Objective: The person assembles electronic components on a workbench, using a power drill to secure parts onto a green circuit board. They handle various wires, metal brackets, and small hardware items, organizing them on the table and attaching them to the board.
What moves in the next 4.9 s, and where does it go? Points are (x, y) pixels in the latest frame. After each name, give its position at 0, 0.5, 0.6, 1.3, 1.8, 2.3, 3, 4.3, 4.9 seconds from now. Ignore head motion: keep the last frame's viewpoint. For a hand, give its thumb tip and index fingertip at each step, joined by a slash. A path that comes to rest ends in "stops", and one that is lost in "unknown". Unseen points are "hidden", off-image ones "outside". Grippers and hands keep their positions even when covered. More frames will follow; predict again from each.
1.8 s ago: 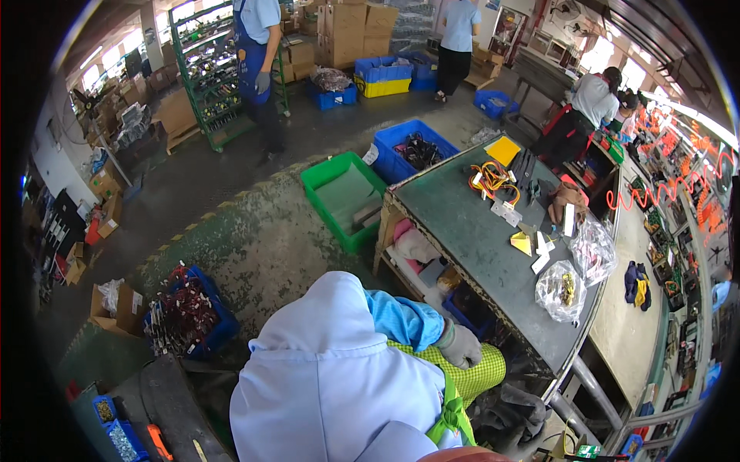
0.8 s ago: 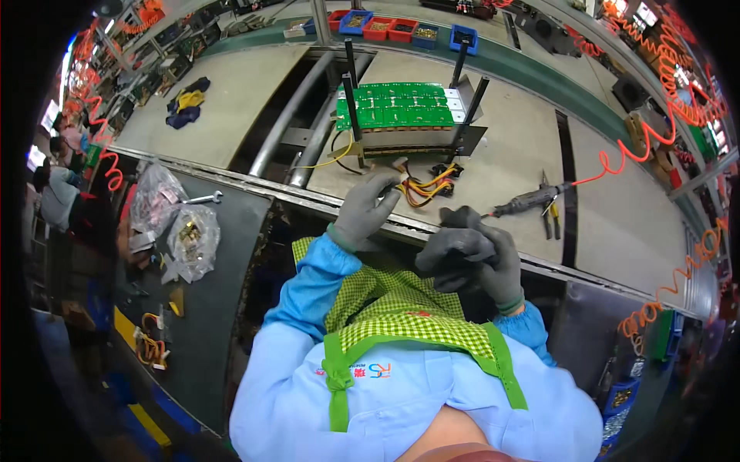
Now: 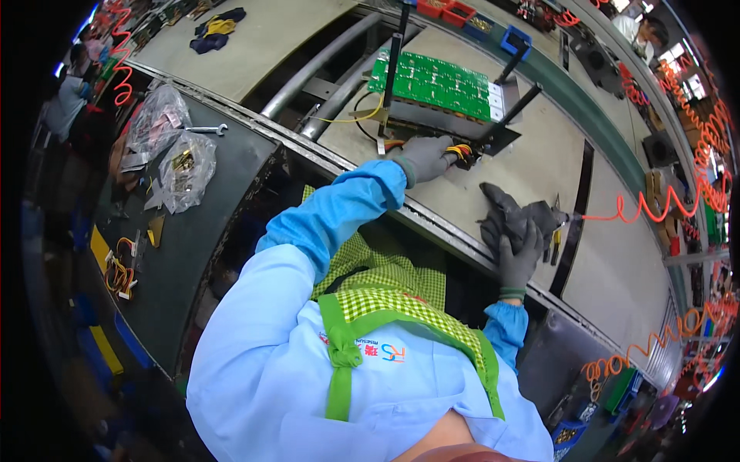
dark gray cloth: (515, 219) (517, 223) (516, 221) (515, 217) (530, 220) (525, 230) stops
red and yellow wire bundle with modules: (458, 152) (471, 161) (479, 164) (462, 181) (436, 155) (455, 173) (434, 170) (446, 155) (445, 150)
red and yellow wire harness: (393, 146) (393, 146) (393, 146) (393, 146) (393, 146) (424, 152) (467, 162) (499, 159) (471, 165)
left hand: (453, 158)/(446, 149) (469, 161)/(464, 148) (477, 161)/(473, 150) (476, 165)/(474, 180) (435, 135)/(443, 142) (448, 171)/(457, 161) (425, 147)/(438, 154) (435, 136)/(447, 138) (443, 139)/(464, 141)
right hand: (507, 238)/(533, 221) (511, 243)/(545, 228) (512, 247)/(547, 232) (510, 234)/(539, 220) (503, 216)/(507, 201) (488, 161)/(475, 158) (451, 174)/(457, 170) (502, 169)/(495, 163) (464, 169)/(455, 167)

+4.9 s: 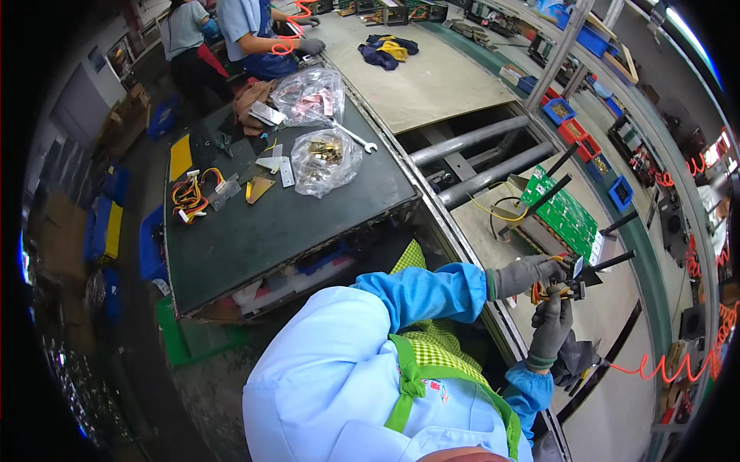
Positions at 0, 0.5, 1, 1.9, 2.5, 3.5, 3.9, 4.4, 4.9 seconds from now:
dark gray cloth: (575, 360) (575, 360) (575, 360) (565, 348) (604, 337) (557, 276) (556, 280) (556, 275) (558, 290)
red and yellow wire bundle with modules: (553, 275) (543, 255) (535, 242) (515, 248) (506, 233) (530, 257) (530, 259) (531, 257) (541, 268)
red and yellow wire harness: (560, 293) (553, 271) (514, 293) (530, 291) (530, 291) hidden hidden hidden hidden
left hand: (555, 266)/(565, 273) (541, 258)/(547, 251) (534, 247)/(535, 235) (522, 236)/(525, 234) (497, 200)/(503, 215) (541, 266)/(545, 254) (544, 270)/(550, 262) (548, 268)/(549, 258) (555, 279)/(554, 269)
right hand: (558, 295)/(550, 290) (532, 276)/(533, 268) (519, 266)/(525, 250) (551, 358)/(579, 349) (611, 357)/(624, 343) (559, 285)/(550, 270) (558, 283)/(577, 266) (557, 287)/(568, 268) (535, 294)/(557, 275)

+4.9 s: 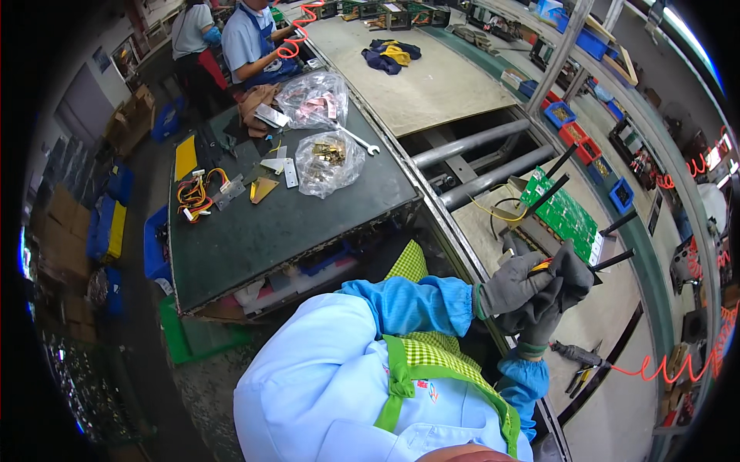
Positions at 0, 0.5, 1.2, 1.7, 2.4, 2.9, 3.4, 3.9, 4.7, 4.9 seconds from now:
dark gray cloth: (557, 289) (555, 300) (552, 297) (575, 297) (557, 302) (556, 259) (553, 281) (585, 270) (552, 277) (523, 282)
red and yellow wire bundle with modules: (540, 267) (544, 271) (527, 275) (530, 279) (527, 306) (518, 285) (512, 299) (508, 280) (513, 244) (511, 257)
left hand: (553, 277)/(553, 268) (551, 282)/(554, 273) (533, 284)/(539, 270) (536, 262)/(545, 275) (532, 307)/(546, 292) (528, 260)/(535, 275) (525, 279)/(526, 289) (517, 253)/(512, 273) (521, 224)/(525, 239) (526, 261)/(528, 263)
right hand: (534, 293)/(556, 275) (553, 301)/(547, 290) (550, 295)/(554, 281) (567, 308)/(567, 289) (530, 259)/(533, 246) (546, 279)/(550, 260) (532, 268)/(538, 245) (602, 281)/(601, 266) (569, 273)/(574, 255) (539, 273)/(546, 250)

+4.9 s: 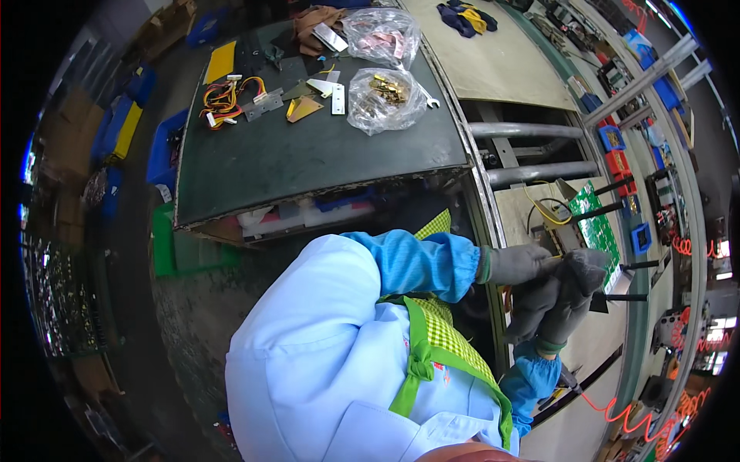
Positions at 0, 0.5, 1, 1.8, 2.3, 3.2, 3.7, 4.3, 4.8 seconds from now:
dark gray cloth: (561, 289) (574, 291) (587, 296) (574, 391) (554, 403) (568, 368) (547, 347) (546, 347) (560, 340)
red and yellow wire bundle with modules: (553, 259) (275, 135) (209, 136) (218, 142) stops
red and yellow wire harness: hidden hidden hidden (556, 299) (558, 298) (553, 280) (556, 344) (550, 335) (547, 318)
left hand: (560, 267)/(557, 268) (285, 124)/(289, 127) (209, 117)/(203, 121) (534, 283)/(546, 270) (540, 314)/(547, 295) (542, 296)/(548, 295) (541, 345)/(548, 340) (545, 341)/(542, 335) (558, 289)/(555, 313)
right hand: (571, 284)/(580, 263) (611, 274)/(614, 263) (621, 288)/(628, 275) (596, 395)/(602, 386) (574, 404)/(578, 396) (580, 374)/(592, 368) (568, 364)/(567, 343) (566, 338)/(569, 328) (580, 338)/(582, 327)

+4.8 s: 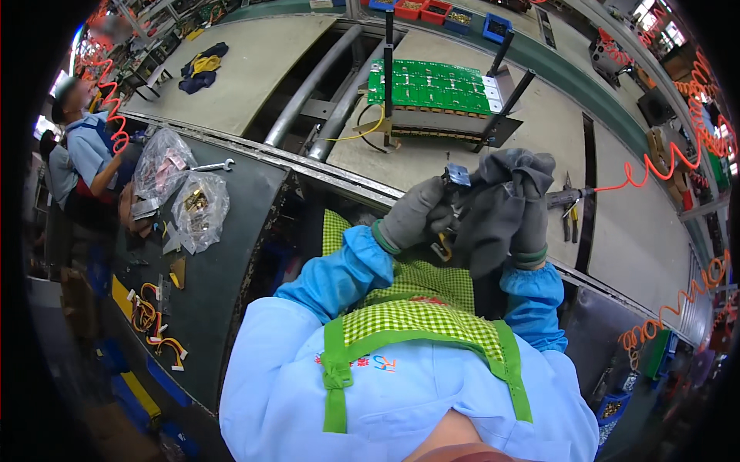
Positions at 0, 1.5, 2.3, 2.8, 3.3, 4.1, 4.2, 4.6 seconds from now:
dark gray cloth: (499, 202) (471, 236) (402, 243) (499, 200) (526, 196) (512, 186) (512, 186) (501, 198)
red and yellow wire harness: (449, 214) (467, 206) (388, 202) (140, 304) (161, 344) stops
left hand: (434, 178)/(465, 191) (472, 223)/(472, 206) (393, 225)/(385, 206) (137, 299)/(143, 296) (414, 182)/(414, 164) (436, 157)/(440, 145) (424, 166)/(429, 156) (255, 191)/(248, 189)
right hand: (514, 181)/(508, 169) (491, 176)/(473, 174) (429, 182)/(418, 172) (525, 154)/(515, 136) (534, 176)/(555, 160) (474, 160)/(471, 154) (452, 164)/(449, 155) (491, 168)/(495, 145)

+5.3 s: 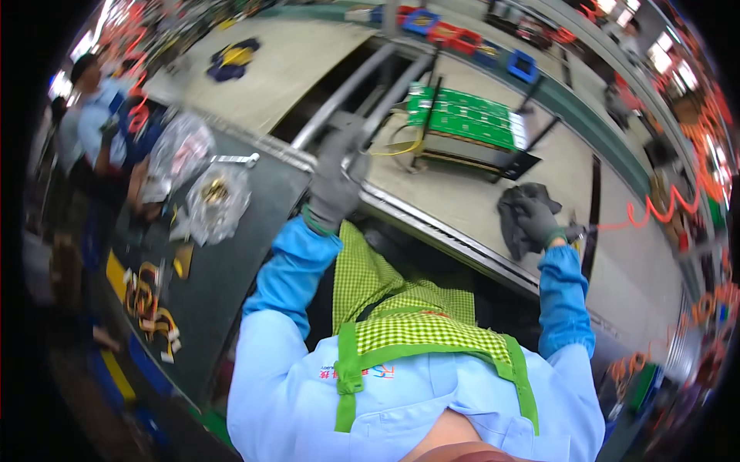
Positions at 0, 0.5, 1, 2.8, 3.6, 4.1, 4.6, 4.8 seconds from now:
dark gray cloth: (524, 215) (535, 133) (517, 116) (569, 217) (569, 217) (569, 217) (567, 216) (561, 208)
silver metal bracket: (518, 136) hidden hidden (534, 155) (524, 232) (479, 230) (463, 219) (465, 218)
silver metal bracket: (516, 120) hidden hidden (533, 142) (533, 216) (501, 216) stops
left hand: (363, 155)/(359, 133) (475, 204)/(480, 186) (483, 200)/(488, 179) (436, 165)/(421, 159) (482, 258)/(484, 245) (464, 265)/(474, 246) (452, 231)/(456, 230) (445, 223)/(446, 209)
right hand: (524, 220)/(520, 200) (532, 134)/(531, 117) (528, 116)/(525, 93) (563, 155)/(548, 155) (524, 256)/(532, 244) (462, 266)/(474, 243) (555, 227)/(572, 205) (563, 215)/(575, 203)

